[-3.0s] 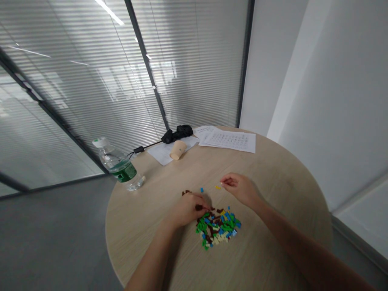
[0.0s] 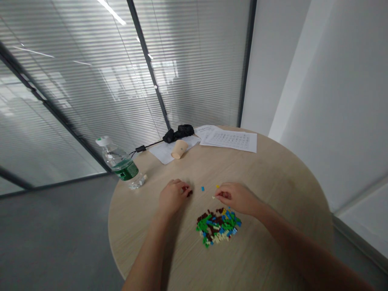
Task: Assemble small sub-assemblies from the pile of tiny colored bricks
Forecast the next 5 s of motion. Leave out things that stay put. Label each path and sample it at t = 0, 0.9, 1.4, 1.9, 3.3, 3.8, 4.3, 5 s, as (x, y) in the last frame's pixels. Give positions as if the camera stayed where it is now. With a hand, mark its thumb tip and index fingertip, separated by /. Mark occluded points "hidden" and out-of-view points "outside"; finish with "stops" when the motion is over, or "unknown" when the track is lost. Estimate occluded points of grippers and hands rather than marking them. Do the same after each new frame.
tiny brown brick: hidden (222, 217) (220, 215) (213, 201) (192, 191) hidden hidden hidden
tiny green brick: hidden hidden hidden hidden hidden (210, 206) (229, 181) (230, 184)
left hand: (188, 188)/(189, 189) (190, 189)/(191, 188) (191, 188)/(194, 188) (213, 201)/(213, 206) (187, 189)/(187, 191) (198, 191)/(201, 193) (203, 196)/(207, 198) (200, 193)/(203, 196)
right hand: (218, 198)/(216, 200) (227, 218)/(223, 218) (223, 218)/(220, 218) (212, 203)/(214, 204) (208, 217)/(207, 217) (211, 205)/(209, 207) (230, 182)/(228, 182) (233, 182)/(232, 184)

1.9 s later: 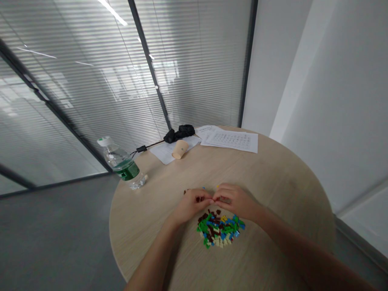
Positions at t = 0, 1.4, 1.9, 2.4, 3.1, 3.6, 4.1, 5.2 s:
tiny brown brick: (213, 201) (193, 191) hidden hidden hidden hidden hidden hidden
tiny green brick: hidden hidden (211, 207) (230, 181) (231, 185) stops
tiny blue brick: hidden hidden hidden (231, 209) (231, 209) (231, 209) (233, 208) (215, 199)
left hand: (214, 201)/(214, 206) (188, 190)/(188, 191) (199, 192)/(201, 194) (204, 196)/(207, 198) (201, 194)/(204, 197) (201, 194)/(204, 196) (201, 194)/(204, 197) (217, 200)/(214, 208)
right hand: (213, 204)/(214, 204) (209, 217)/(208, 218) (212, 206)/(210, 208) (230, 182)/(229, 182) (234, 183)/(233, 184) (232, 192)/(230, 194) (233, 210)/(228, 210) (216, 201)/(215, 201)

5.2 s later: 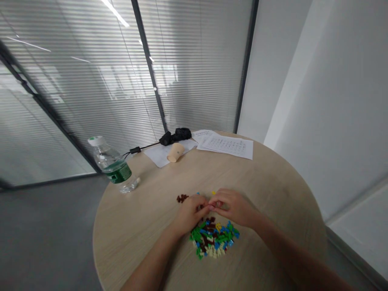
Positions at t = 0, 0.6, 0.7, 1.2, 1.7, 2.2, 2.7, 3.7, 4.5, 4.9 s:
tiny blue brick: (210, 205) (199, 195) (198, 195) (199, 194) (198, 195) (199, 195) (199, 195) hidden hidden hidden
tiny blue brick: hidden hidden hidden hidden (229, 222) (229, 220) (221, 197) (199, 195) stops
left hand: (212, 207)/(209, 215) (196, 195)/(198, 195) (194, 194)/(197, 193) (196, 195)/(198, 193) (197, 196)/(197, 196) (197, 196)/(196, 196) (197, 195)/(197, 195) (197, 192)/(197, 194) stops
right hand: (210, 208)/(210, 208) (224, 190)/(220, 189) (224, 189)/(221, 189) (224, 192)/(221, 192) (224, 196)/(222, 197) (231, 221)/(226, 225) (222, 198)/(221, 199) (220, 193)/(217, 194) (219, 195)/(216, 197) (217, 207)/(213, 207)

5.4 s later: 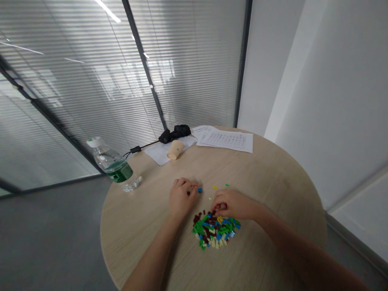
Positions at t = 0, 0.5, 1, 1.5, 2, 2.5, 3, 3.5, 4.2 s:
tiny brown brick: (213, 211) (214, 203) (210, 196) (186, 193) (186, 192) hidden hidden hidden hidden
tiny brown brick: hidden hidden hidden (214, 213) (214, 213) (213, 211) (212, 200) (210, 196) (184, 192)
left hand: (195, 187)/(198, 187) (205, 192)/(207, 192) (211, 195)/(211, 196) (183, 190)/(183, 190) (182, 189)/(182, 191) (187, 187)/(188, 190) (210, 199)/(209, 197) (208, 196)/(208, 197) (181, 189)/(181, 192)
right hand: (216, 213)/(212, 214) (213, 203)/(215, 207) (213, 196)/(213, 203) (219, 194)/(217, 196) (219, 196)/(218, 198) (214, 214)/(213, 214) (211, 200)/(211, 203) (209, 195)/(210, 200) (220, 179)/(218, 183)

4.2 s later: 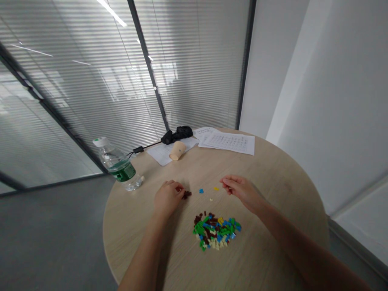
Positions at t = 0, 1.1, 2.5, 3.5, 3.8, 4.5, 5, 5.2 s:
tiny green brick: hidden (221, 204) (230, 183) (229, 189) stops
left hand: (182, 190)/(183, 192) (183, 187)/(183, 189) (187, 187)/(188, 190) (188, 187)/(188, 191) (187, 188)/(188, 190) (198, 198)/(200, 202) (201, 213)/(204, 215) (202, 215)/(205, 215)
right hand: (222, 180)/(220, 184) (222, 206)/(222, 208) (232, 185)/(230, 183) (232, 190)/(229, 195) (233, 189)/(228, 189) (228, 186)/(225, 186) (223, 216)/(220, 218) (230, 217)/(225, 219)

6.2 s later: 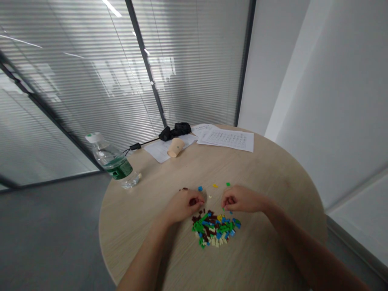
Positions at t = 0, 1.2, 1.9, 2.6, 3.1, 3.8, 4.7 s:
tiny green brick: (223, 208) (230, 183) (230, 184) (230, 184) (230, 184) hidden hidden
tiny blue brick: (231, 212) (231, 212) (231, 212) (231, 213) (216, 200) (201, 188) (199, 187)
left hand: (201, 204)/(202, 208) (200, 204)/(201, 207) (200, 204)/(201, 208) (203, 209)/(206, 211) (216, 202)/(216, 202) (199, 186)/(202, 184) (196, 187)/(197, 184)
right hand: (226, 208)/(224, 210) (233, 183)/(231, 184) (224, 205)/(221, 206) (233, 214)/(229, 215) (213, 202)/(214, 203) (220, 189)/(214, 187) (218, 191)/(214, 189)

